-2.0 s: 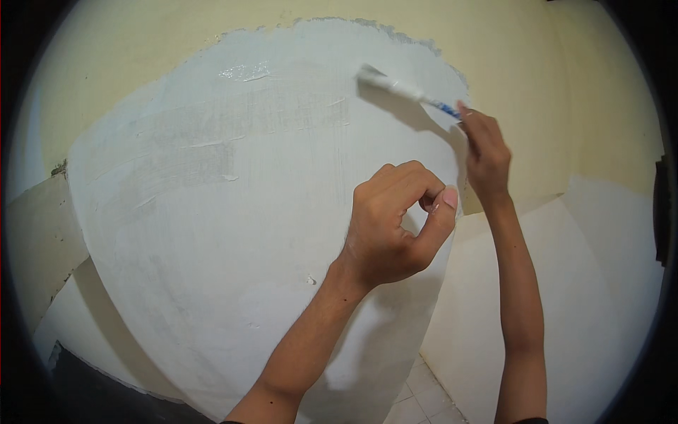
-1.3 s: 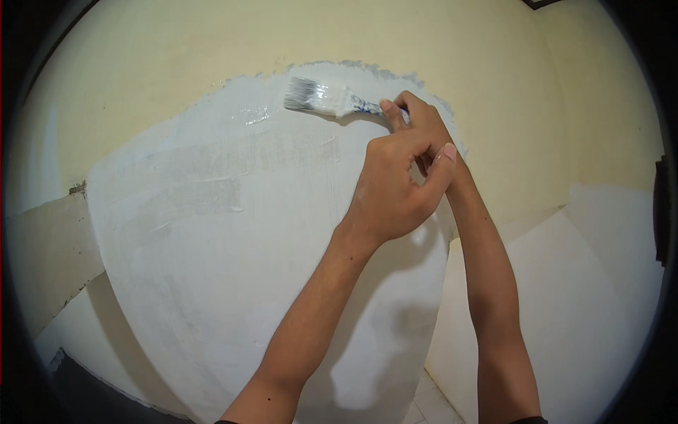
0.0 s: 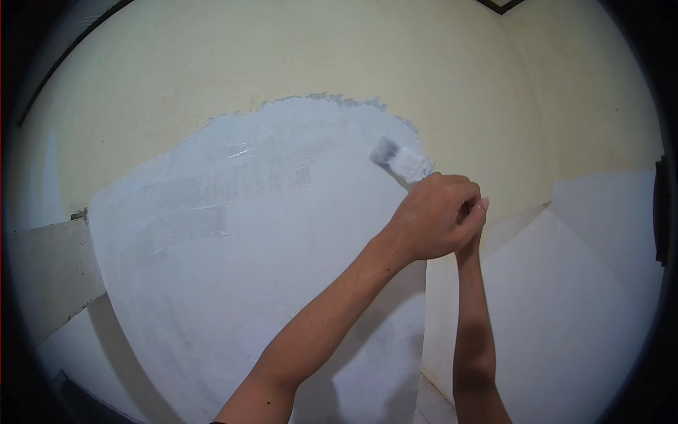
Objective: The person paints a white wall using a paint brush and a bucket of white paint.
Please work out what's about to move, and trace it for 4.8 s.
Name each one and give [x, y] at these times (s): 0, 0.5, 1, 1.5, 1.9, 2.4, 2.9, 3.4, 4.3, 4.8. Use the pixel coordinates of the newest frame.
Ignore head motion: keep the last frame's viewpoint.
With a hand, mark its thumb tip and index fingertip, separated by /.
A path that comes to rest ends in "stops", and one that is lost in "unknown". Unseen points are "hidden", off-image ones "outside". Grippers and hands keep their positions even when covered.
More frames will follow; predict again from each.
paint brush with blue and white handle: [415, 167] [369, 167] [397, 179] [257, 161] [141, 220] [108, 226] [93, 253] [96, 258] [95, 230] [96, 250]
left hand: [481, 204]/[464, 214] [483, 233]/[468, 242] [450, 226]/[439, 232] [352, 215]/[351, 212] [117, 243]/[116, 228] [92, 269]/[94, 263] [70, 261]/[73, 257] [72, 250]/[75, 244] [70, 256]/[71, 248] [72, 246]/[75, 241]
right hand: [461, 193]/[449, 192] [387, 205]/[398, 209] [418, 213]/[414, 210] [306, 155]/[316, 155] [166, 248]/[156, 238] [118, 254]/[110, 237] [90, 259]/[95, 255] [109, 271]/[107, 268] [100, 261]/[100, 256] [104, 272]/[103, 265]

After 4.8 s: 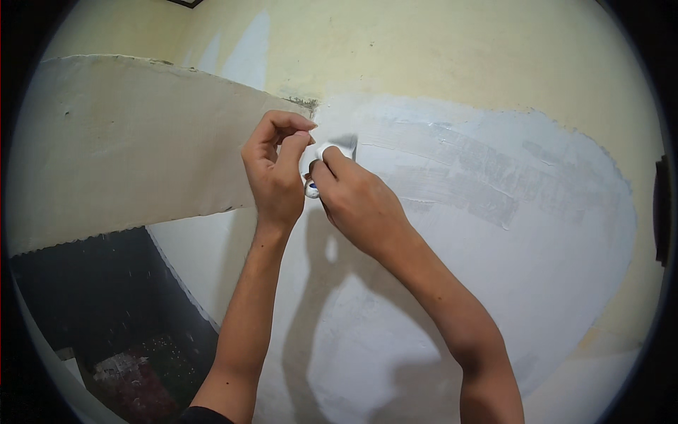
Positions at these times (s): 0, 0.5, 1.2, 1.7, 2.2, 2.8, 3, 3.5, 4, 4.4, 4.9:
paint brush with blue and white handle: [328, 154] [355, 143] [368, 70] [335, 101] [339, 83] [363, 57] [346, 48] [394, 46] [380, 62] [517, 109] [614, 195]
left hand: [304, 132]/[311, 128] [320, 129]/[329, 125] [320, 102]/[331, 95] [278, 107]/[285, 104] [279, 106]/[289, 104] [306, 99]/[317, 97] [302, 104]/[312, 101] [335, 96]/[346, 94] [337, 81]/[349, 80] [389, 95]/[401, 95] [506, 149]/[512, 150]
right hand: [325, 184]/[330, 175] [346, 177]/[353, 167] [359, 112]/[358, 99] [325, 87]/[345, 91] [334, 111]/[329, 105] [355, 46]/[368, 53] [349, 64]/[347, 57] [401, 39]/[404, 48] [391, 87]/[382, 78] [516, 134]/[523, 115] [614, 209]/[616, 206]

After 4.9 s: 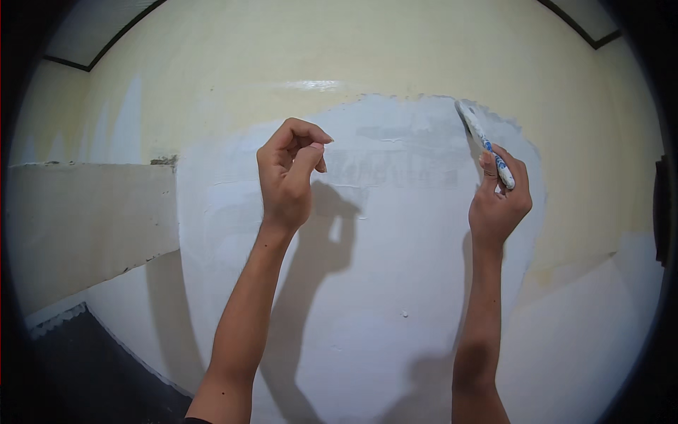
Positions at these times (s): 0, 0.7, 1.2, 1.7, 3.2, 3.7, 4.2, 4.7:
paint brush with blue and white handle: [482, 140] [340, 133] [241, 120] [185, 169] [209, 139] [169, 193] [175, 182] [170, 112]
left hand: [314, 148]/[325, 146] [300, 153]/[310, 148] [194, 159]/[202, 152] [131, 176]/[139, 169] [156, 174]/[164, 172] [139, 173]/[146, 167] [126, 171]/[134, 166] [144, 145]/[154, 139]
right hand: [486, 153]/[490, 149] [340, 169]/[334, 153] [240, 102]/[251, 106] [191, 190]/[186, 185] [205, 141]/[216, 139] [186, 219]/[183, 213] [181, 189]/[178, 184] [174, 115]/[175, 109]

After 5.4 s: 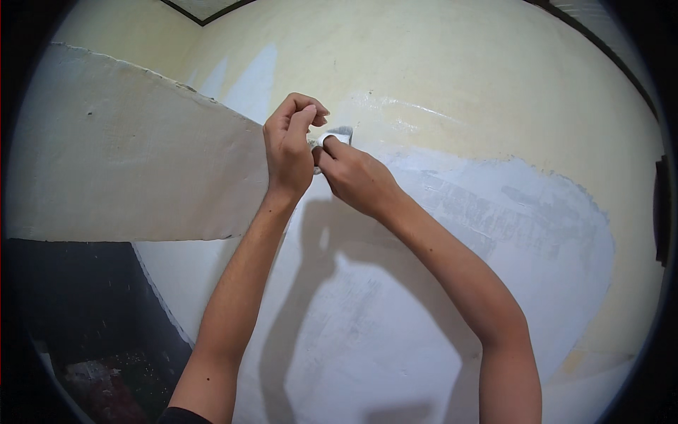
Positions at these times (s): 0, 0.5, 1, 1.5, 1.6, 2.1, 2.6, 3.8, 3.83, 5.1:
paint brush with blue and white handle: [329, 142] [363, 143] [390, 122] [387, 157] [401, 130] [394, 154] [398, 170] [452, 190] [449, 197] [498, 144]
left hand: [310, 106]/[324, 116] [320, 110]/[335, 120] [344, 117]/[357, 128] [338, 124]/[350, 135] [350, 122]/[362, 134] [352, 134]/[364, 146] [388, 144]/[399, 156] [432, 164]/[438, 177] [432, 166]/[437, 179] [428, 153]/[436, 166]
right hand: [331, 162]/[330, 158] [363, 172]/[361, 164] [383, 166]/[384, 158] [384, 154]/[390, 145] [402, 121]/[409, 118] [388, 188]/[386, 183] [401, 195]/[397, 189] [449, 218]/[447, 212] [447, 225]/[444, 219] [513, 134]/[510, 148]

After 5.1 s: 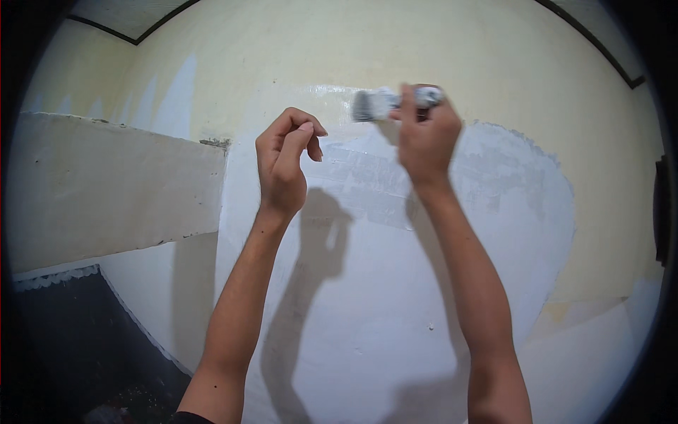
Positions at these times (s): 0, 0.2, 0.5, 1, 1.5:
paint brush with blue and white handle: [394, 102] [474, 119] [505, 167] [341, 142] [366, 100]
left hand: [305, 127]/[320, 137] [305, 127]/[321, 136] [355, 128]/[368, 138] [295, 125]/[312, 134] [278, 123]/[291, 133]
right hand: [408, 88]/[410, 103] [492, 109]/[487, 117] [500, 158]/[505, 156] [334, 139]/[344, 143] [385, 78]/[385, 98]

